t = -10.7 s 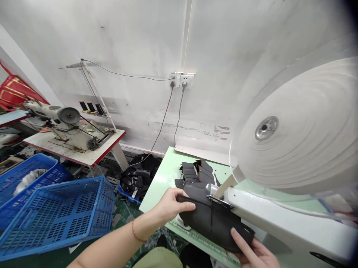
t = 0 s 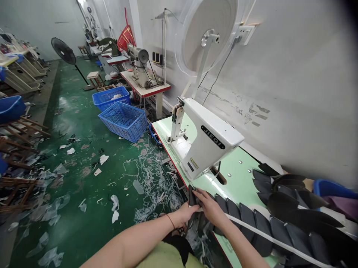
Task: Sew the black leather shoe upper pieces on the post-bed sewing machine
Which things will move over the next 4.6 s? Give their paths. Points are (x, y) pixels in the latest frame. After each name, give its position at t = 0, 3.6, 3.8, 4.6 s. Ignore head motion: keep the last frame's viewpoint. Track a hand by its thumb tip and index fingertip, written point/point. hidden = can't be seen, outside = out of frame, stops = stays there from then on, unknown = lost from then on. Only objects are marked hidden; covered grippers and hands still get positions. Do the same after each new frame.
chain of black leather pieces joined by white tape: (266, 232) hidden (306, 239) outside

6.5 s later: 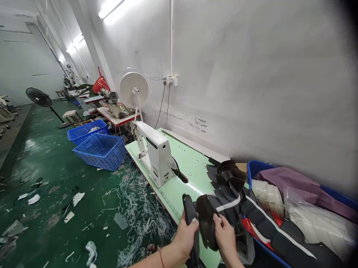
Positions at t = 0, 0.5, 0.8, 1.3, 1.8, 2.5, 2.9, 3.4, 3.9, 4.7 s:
chain of black leather pieces joined by white tape: (232, 207) (231, 206) (228, 204) (229, 198) (218, 193) (210, 176) (213, 175) (211, 175) stops
left hand: (200, 217)/(196, 210) (207, 226)/(203, 218) (199, 211)/(198, 211) (192, 203)/(194, 205) (188, 199)/(186, 196) (183, 173)/(183, 172) (185, 179)/(182, 171) (182, 180)/(184, 180) (176, 181)/(179, 176) (184, 177)/(184, 174)
right hand: (206, 212)/(201, 211) (208, 211)/(207, 211) (201, 213)/(196, 205) (196, 209)/(192, 200) (193, 198)/(191, 194) (186, 174)/(185, 169) (192, 173)/(191, 173) (185, 180)/(188, 180) (190, 173)/(188, 177) (193, 175)/(190, 176)

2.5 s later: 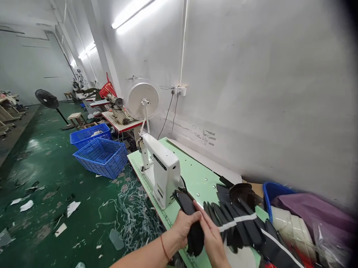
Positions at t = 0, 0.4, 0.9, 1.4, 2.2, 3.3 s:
chain of black leather pieces joined by white tape: (238, 222) (236, 215) (234, 213) (230, 210) (233, 215) (228, 218)
left hand: (200, 213)/(198, 206) (201, 216)/(195, 202) (197, 217)/(198, 215) (190, 218)/(192, 210) (202, 219)/(199, 209) (203, 215)/(203, 210)
right hand: (204, 213)/(199, 202) (208, 207)/(205, 203) (199, 216)/(201, 212) (205, 207)/(202, 208) (210, 212)/(205, 208) (202, 216)/(200, 203)

